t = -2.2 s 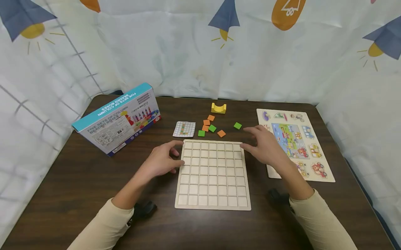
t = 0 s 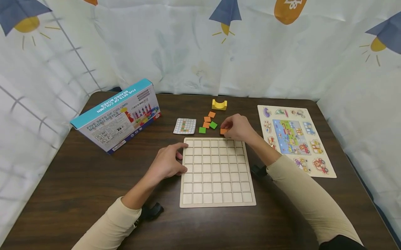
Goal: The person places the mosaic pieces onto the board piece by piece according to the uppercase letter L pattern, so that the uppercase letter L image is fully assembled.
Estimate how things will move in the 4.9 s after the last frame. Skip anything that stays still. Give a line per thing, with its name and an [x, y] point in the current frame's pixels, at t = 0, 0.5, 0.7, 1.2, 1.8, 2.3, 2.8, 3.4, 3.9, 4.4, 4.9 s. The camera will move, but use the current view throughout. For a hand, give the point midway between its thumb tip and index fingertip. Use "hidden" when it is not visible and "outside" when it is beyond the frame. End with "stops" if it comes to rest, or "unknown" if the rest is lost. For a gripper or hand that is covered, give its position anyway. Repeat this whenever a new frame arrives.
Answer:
orange square tile: [224, 131] [220, 136] [217, 139] [211, 147] [207, 150] stops
right hand: [218, 132] [214, 137] [211, 141] [205, 149] [201, 153] [200, 153] [200, 153] [200, 153] [200, 153] [207, 144] [221, 133]

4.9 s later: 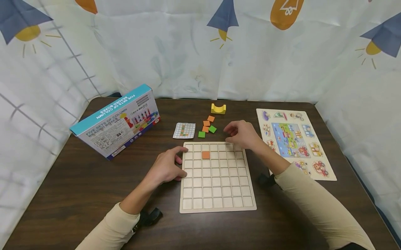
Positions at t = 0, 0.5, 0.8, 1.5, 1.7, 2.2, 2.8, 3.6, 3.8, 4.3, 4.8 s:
green square tile: [237, 126] [237, 127] [238, 126] [238, 126] [238, 126] [238, 127] [233, 130] [220, 147] [215, 152] [210, 159] [208, 163]
right hand: [220, 136] [229, 128] [232, 126] [232, 126] [233, 126] [233, 126] [227, 131] [214, 149] [210, 154] [205, 162] [203, 165]

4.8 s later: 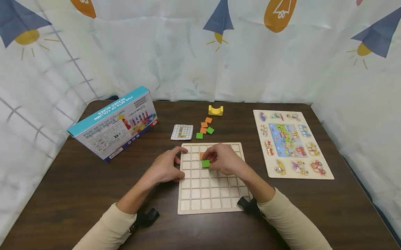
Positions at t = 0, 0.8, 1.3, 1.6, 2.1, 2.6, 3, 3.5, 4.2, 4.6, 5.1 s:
orange square tile: [209, 120] [209, 120] [209, 120] [209, 120] [209, 120] [209, 120] [208, 121] [207, 121] [210, 121] [214, 121] [218, 125]
right hand: [201, 166] [200, 165] [200, 165] [202, 157] [207, 138] [206, 123] [201, 120] [203, 121] [206, 121] [209, 121] [214, 126]

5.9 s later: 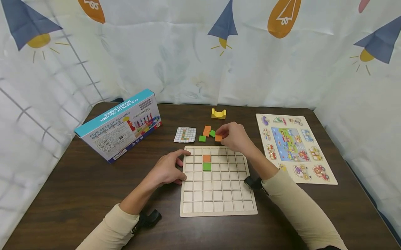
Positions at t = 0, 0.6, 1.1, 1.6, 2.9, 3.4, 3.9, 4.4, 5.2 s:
orange square tile: [219, 138] [214, 150] [210, 160] [208, 167] [207, 175] stops
right hand: [214, 139] [209, 152] [206, 163] [205, 169] [203, 178] [203, 179] [202, 177] [204, 164] [209, 135]

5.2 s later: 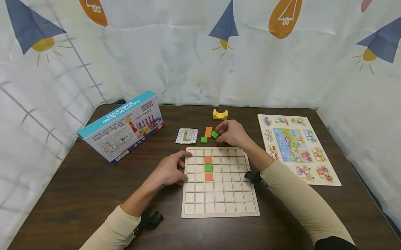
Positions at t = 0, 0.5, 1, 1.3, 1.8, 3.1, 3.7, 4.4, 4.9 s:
green square tile: [215, 135] [214, 134] [214, 134] [214, 134] [216, 135] [217, 141] [215, 150] [213, 162] [212, 171]
right hand: [211, 136] [209, 136] [209, 136] [210, 136] [212, 136] [213, 143] [210, 153] [209, 166] [208, 174]

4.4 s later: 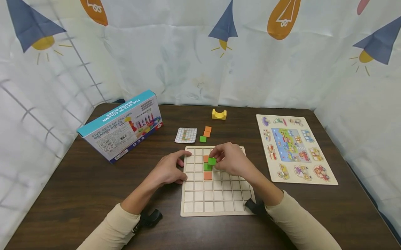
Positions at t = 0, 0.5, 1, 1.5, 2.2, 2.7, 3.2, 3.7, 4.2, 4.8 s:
green square tile: [212, 161] [211, 170] [210, 175] [208, 182] [208, 184] stops
right hand: [208, 165] [207, 173] [207, 178] [204, 186] [203, 188] [203, 188] [205, 172] [207, 148] [208, 134] [203, 129]

